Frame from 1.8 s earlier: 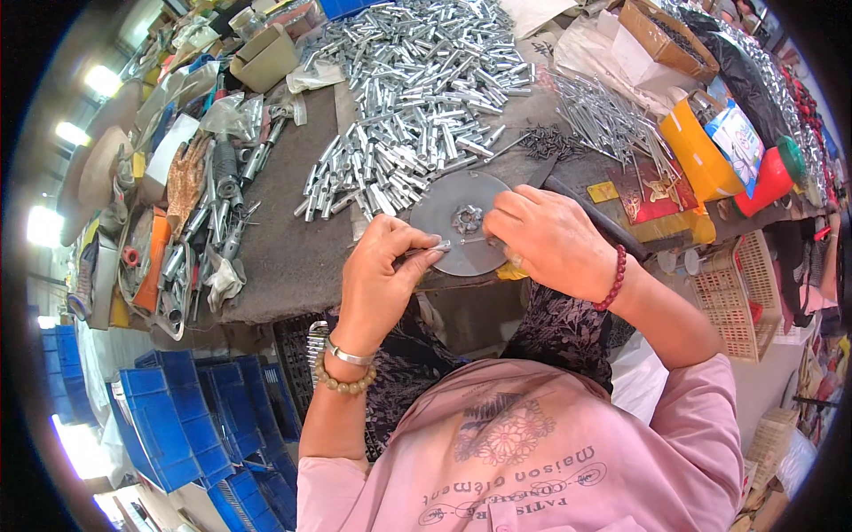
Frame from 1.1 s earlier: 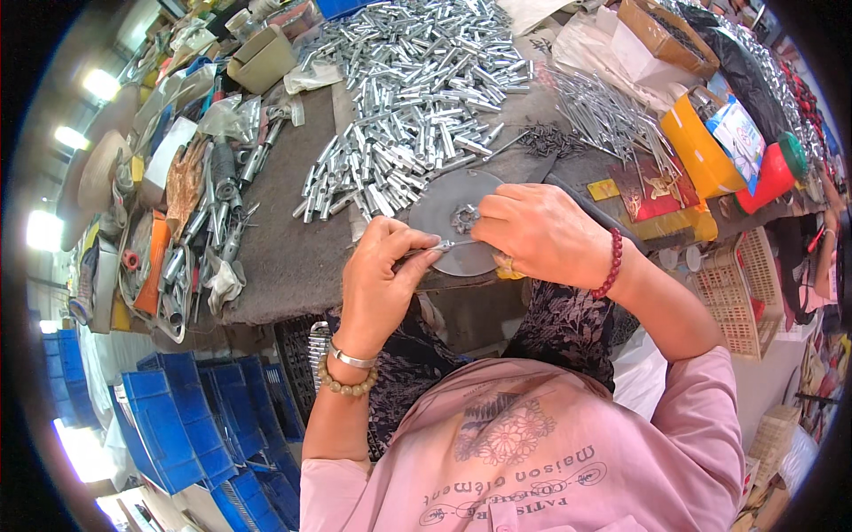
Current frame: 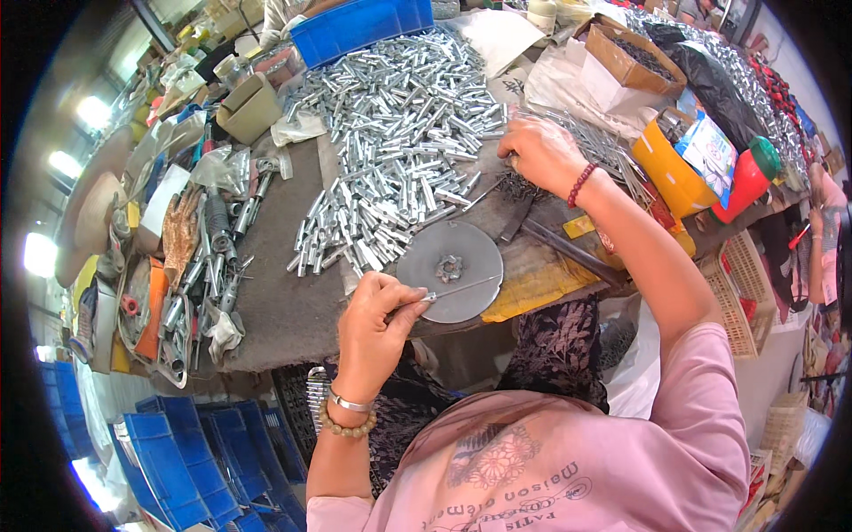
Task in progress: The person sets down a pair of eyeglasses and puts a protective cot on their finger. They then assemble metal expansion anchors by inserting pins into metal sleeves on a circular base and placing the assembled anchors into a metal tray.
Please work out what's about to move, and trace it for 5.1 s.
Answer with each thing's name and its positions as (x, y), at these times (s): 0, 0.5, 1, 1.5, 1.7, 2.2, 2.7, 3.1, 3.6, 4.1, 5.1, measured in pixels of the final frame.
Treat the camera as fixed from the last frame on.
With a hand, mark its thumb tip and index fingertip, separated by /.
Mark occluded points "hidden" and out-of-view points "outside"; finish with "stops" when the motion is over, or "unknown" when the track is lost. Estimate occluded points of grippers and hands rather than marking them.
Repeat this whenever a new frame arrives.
dark metal hammer: (554, 241) (554, 241) (554, 241) (554, 241) (554, 241) (517, 234) (483, 262) (455, 267) (496, 242) (517, 254) (517, 254)
silver metal sleeve: (425, 298) (426, 295) (425, 292) (424, 301) (421, 296) (426, 296) (426, 293) (427, 292) (426, 291) (431, 295) (352, 297)
thin metal rod: (465, 287) (468, 284) hidden hidden hidden hidden (463, 283) (452, 283) (460, 278) (467, 326) (390, 342)
left hand: (421, 307)/(420, 295) (423, 303)/(418, 294) (424, 302)/(418, 295) (423, 308)/(421, 298) (422, 300)/(418, 290) (422, 301)/(415, 297) (422, 301)/(414, 296) (421, 304)/(415, 296) (421, 302)/(416, 291) (424, 310)/(418, 283) (364, 314)/(335, 290)
right hand: (520, 156)/(506, 156) (482, 199)/(467, 198) (461, 283)/(440, 277) (450, 306)/(446, 299) (448, 298)/(443, 292) (532, 249)/(517, 217) (531, 281)/(490, 246) (500, 301)/(456, 275) (515, 271)/(487, 249) (497, 347)/(482, 327) (468, 330)/(462, 307)

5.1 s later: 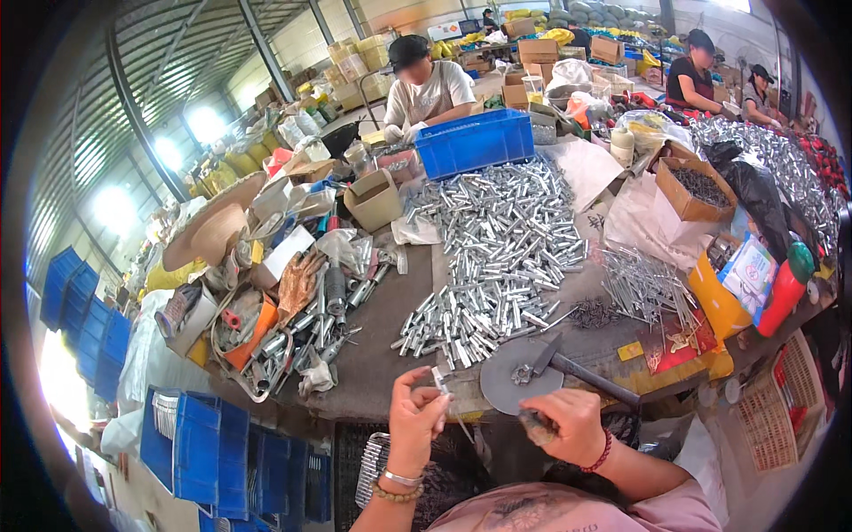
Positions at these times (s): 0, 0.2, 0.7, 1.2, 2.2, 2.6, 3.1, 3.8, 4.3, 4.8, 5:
silver metal sleeve: (439, 382) (430, 385) (432, 386) (433, 386) (432, 386) (433, 386) (432, 384) (427, 409) (365, 496) (372, 477) (374, 473)
thin metal rod: (461, 423) (451, 421) (453, 425) (453, 426) (452, 425) (453, 426) (451, 425) (446, 450) (388, 502) hidden hidden
left hand: (447, 396)/(426, 373) (439, 398)/(418, 377) (440, 399)/(420, 380) (439, 400)/(419, 380) (439, 401)/(422, 382) (440, 400)/(422, 383) (439, 399)/(421, 381) (424, 426)/(409, 406) (369, 494)/(357, 489) (382, 475)/(369, 473) (385, 472)/(371, 470)
right hand: (525, 424)/(525, 405) (534, 414)/(530, 393) (535, 419)/(531, 397) (537, 419)/(532, 400) (537, 420)/(532, 399) (536, 419)/(532, 399) (534, 418)/(531, 397) (557, 390)/(548, 380) (572, 378)/(563, 370) stops

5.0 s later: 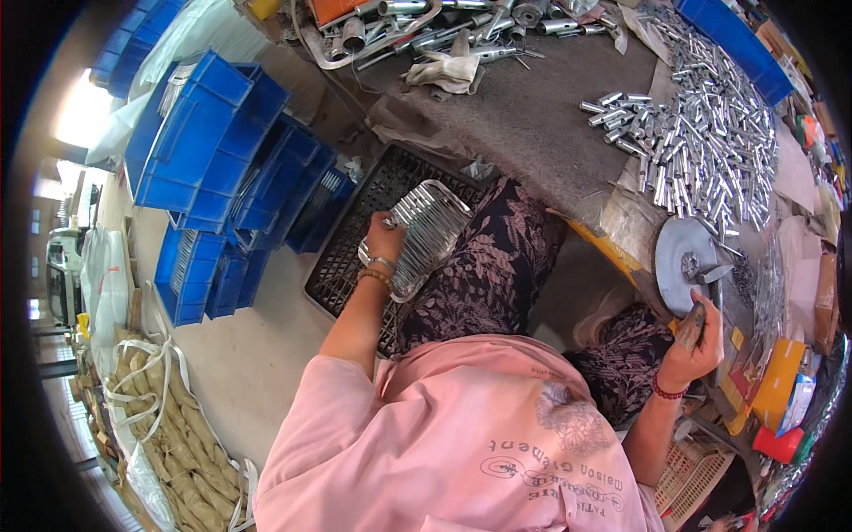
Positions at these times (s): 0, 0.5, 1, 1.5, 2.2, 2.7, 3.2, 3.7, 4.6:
silver metal sleeve: hidden hidden hidden (610, 176) (593, 186) (598, 188) (598, 187) (597, 188) (609, 179)
thin metal rod: hidden hidden hidden hidden (674, 313) (668, 300) (670, 298) (672, 298) (680, 289)
left hand: (405, 227)/(391, 217) (408, 145)/(406, 137) (622, 176)/(632, 138) (610, 190)/(610, 166) (580, 194)/(587, 161) (585, 201)/(593, 167) (586, 201)/(592, 168) (586, 201)/(591, 168) (594, 187)/(603, 161)
right hand: (695, 312)/(697, 295) (675, 318)/(686, 298) (712, 305)/(728, 282) (721, 261)/(721, 249) (660, 322)/(685, 312) (658, 321)/(681, 301) (662, 317)/(682, 299) (663, 317)/(683, 299) (670, 311)/(690, 291)

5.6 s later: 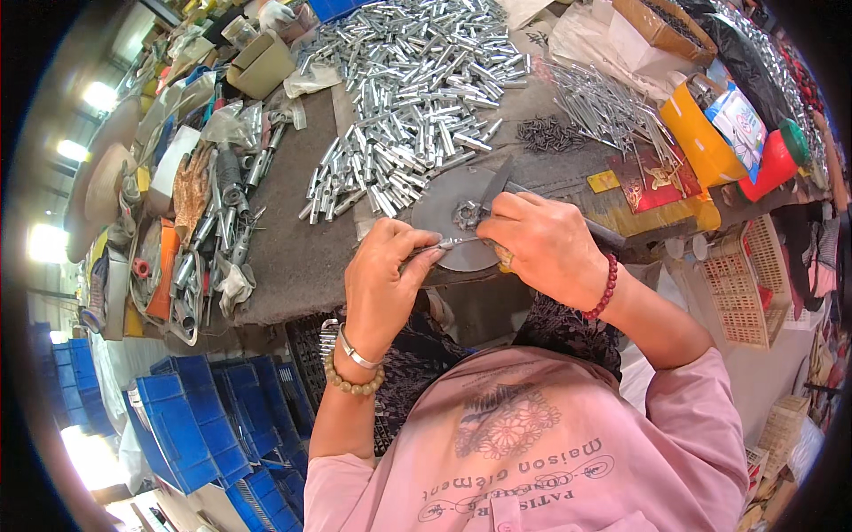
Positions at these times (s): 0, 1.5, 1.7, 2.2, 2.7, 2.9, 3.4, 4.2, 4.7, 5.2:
dark metal hammer: (519, 190) (519, 190) (519, 190) (519, 190) (519, 190) (519, 190) (519, 190) (506, 191) (481, 222) (470, 227)
thin metal rod: (467, 239) (483, 238) (485, 235) (492, 238) hidden hidden hidden hidden (478, 239) (480, 236)
right hand: (505, 244)/(489, 236) (555, 158)/(546, 143) (532, 148)/(515, 139) (531, 147)/(517, 133) (459, 239)/(409, 205) (473, 238)/(424, 190) (470, 243)/(422, 208) (520, 228)/(485, 189) (542, 246)/(490, 218) (528, 257)/(477, 228)

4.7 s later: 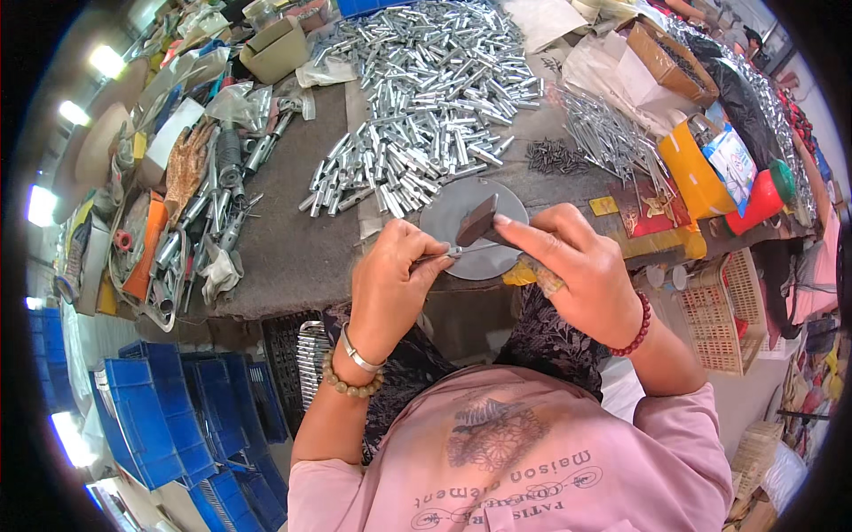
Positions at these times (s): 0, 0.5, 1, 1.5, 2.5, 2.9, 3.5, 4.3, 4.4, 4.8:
dark metal hammer: (493, 229) (479, 233) (508, 215) (518, 204) stops
silver metal sleeve: (451, 251) (450, 252) (450, 252) (447, 251) (356, 273) (311, 392) hidden hidden hidden hidden
thin metal rod: (481, 247) (483, 245) (486, 243) (481, 261) (397, 327) (333, 393) hidden hidden hidden hidden
left hand: (443, 263)/(437, 252) (443, 263)/(437, 253) (442, 261)/(439, 249) (439, 259)/(440, 245) (365, 300)/(325, 271) (314, 385)/(298, 384) (321, 373)/(304, 373) (315, 221)/(306, 186) (314, 217)/(305, 183) (320, 208)/(305, 184)
right hand: (547, 259)/(505, 225) (533, 268)/(489, 235) (531, 240)/(507, 202) (521, 284)/(518, 264) (492, 309)/(477, 267) (514, 237)/(526, 194) (512, 248)/(523, 206) (516, 272)/(512, 231) (547, 245)/(549, 205) (596, 183)/(600, 174)

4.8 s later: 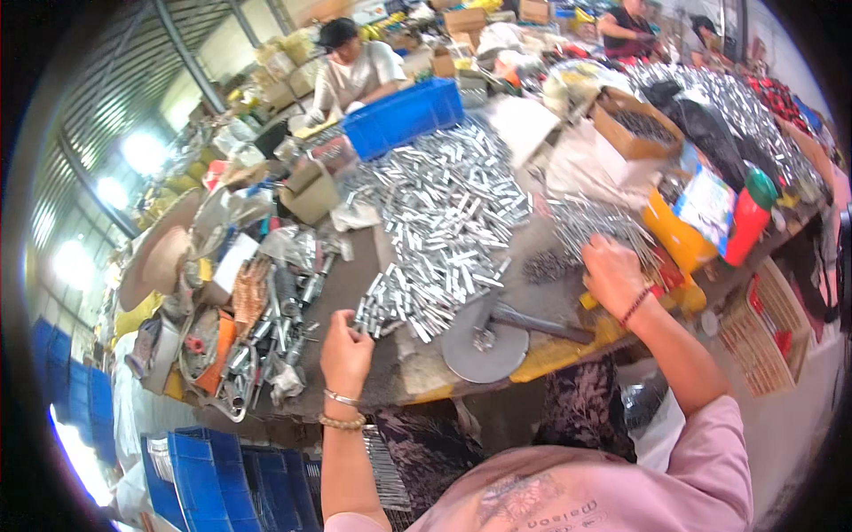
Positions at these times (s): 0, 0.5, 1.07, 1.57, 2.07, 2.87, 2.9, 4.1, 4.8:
silver metal sleeve: (355, 334) (429, 357) (458, 360) (463, 357) (464, 362) (470, 370) (469, 370) (464, 363) (466, 358)
thin metal rod: hidden (510, 326) (482, 352) (479, 355) (477, 358) (502, 357) (501, 357) hidden (484, 355)
left hand: (363, 334)/(350, 315) (434, 365)/(429, 350) (455, 367)/(449, 359) (453, 367)/(451, 357) (459, 371)/(455, 361) (468, 376)/(462, 371) (468, 376)/(462, 371) (464, 369)/(458, 363) (462, 366)/(458, 357)
right hand: (590, 272)/(591, 263) (537, 334)/(527, 324) (510, 354)/(496, 349) (506, 356)/(493, 350) (498, 355)/(486, 353) (533, 292)/(533, 281) (530, 293)/(530, 283) (487, 366)/(486, 363) (499, 354)/(484, 334)

